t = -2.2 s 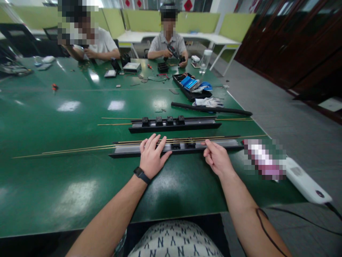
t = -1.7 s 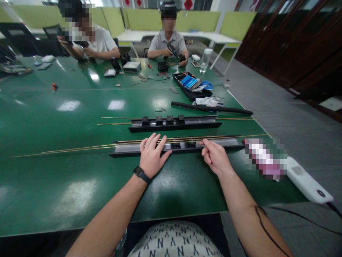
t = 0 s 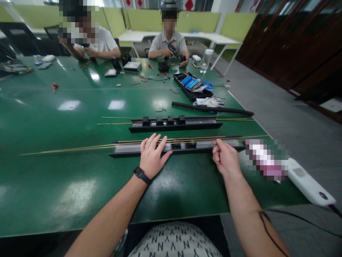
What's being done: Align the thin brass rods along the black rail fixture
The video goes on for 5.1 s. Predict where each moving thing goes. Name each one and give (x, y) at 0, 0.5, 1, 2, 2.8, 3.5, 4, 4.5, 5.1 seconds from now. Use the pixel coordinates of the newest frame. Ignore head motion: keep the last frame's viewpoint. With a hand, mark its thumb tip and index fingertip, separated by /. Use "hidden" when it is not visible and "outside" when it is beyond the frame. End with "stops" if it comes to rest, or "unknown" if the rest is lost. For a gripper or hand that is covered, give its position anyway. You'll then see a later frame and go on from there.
thin brass rod: (118, 146) (112, 147) (117, 146) (118, 146) (110, 148) (108, 148) (110, 147) (109, 147) (105, 147)
right hand: (217, 138)/(215, 142) (210, 139)/(206, 143) (216, 138)/(214, 142) (219, 138)/(215, 142) (210, 139)/(206, 143) stops

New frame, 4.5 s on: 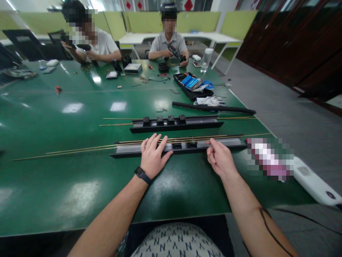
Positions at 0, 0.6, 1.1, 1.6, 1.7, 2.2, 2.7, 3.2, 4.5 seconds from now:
right hand: (211, 138)/(207, 142) (209, 138)/(206, 142) (208, 139)/(205, 142) (206, 139)/(202, 143) (205, 138)/(202, 143) (204, 138)/(200, 143) (203, 139)/(199, 143) (213, 137)/(211, 142) (212, 137)/(210, 142)

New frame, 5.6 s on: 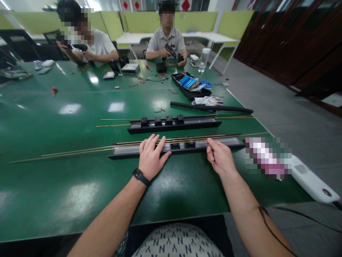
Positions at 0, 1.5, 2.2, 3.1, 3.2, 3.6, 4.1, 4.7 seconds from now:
thin brass rod: (109, 149) (111, 149) (113, 149) (117, 148) stops

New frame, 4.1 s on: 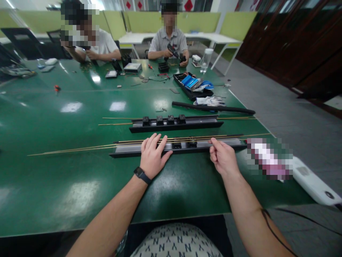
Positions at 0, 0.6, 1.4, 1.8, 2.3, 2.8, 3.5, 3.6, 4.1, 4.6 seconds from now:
thin brass rod: (121, 146) (121, 146) (122, 146) (123, 146) (124, 146) (127, 145) (128, 145) stops

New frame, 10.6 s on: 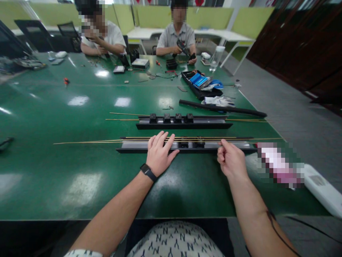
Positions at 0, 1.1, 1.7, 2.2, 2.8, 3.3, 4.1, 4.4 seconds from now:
thin brass rod: (137, 142) (139, 143) (138, 143) (137, 143) (132, 143) (130, 142) (129, 142) (127, 142)
right hand: (221, 139)/(221, 143) (226, 138)/(225, 144) (221, 138)/(221, 144) (220, 138)/(219, 144) (215, 139)/(212, 143) (217, 139)/(213, 143) (219, 139)/(215, 143) (215, 139)/(211, 144)

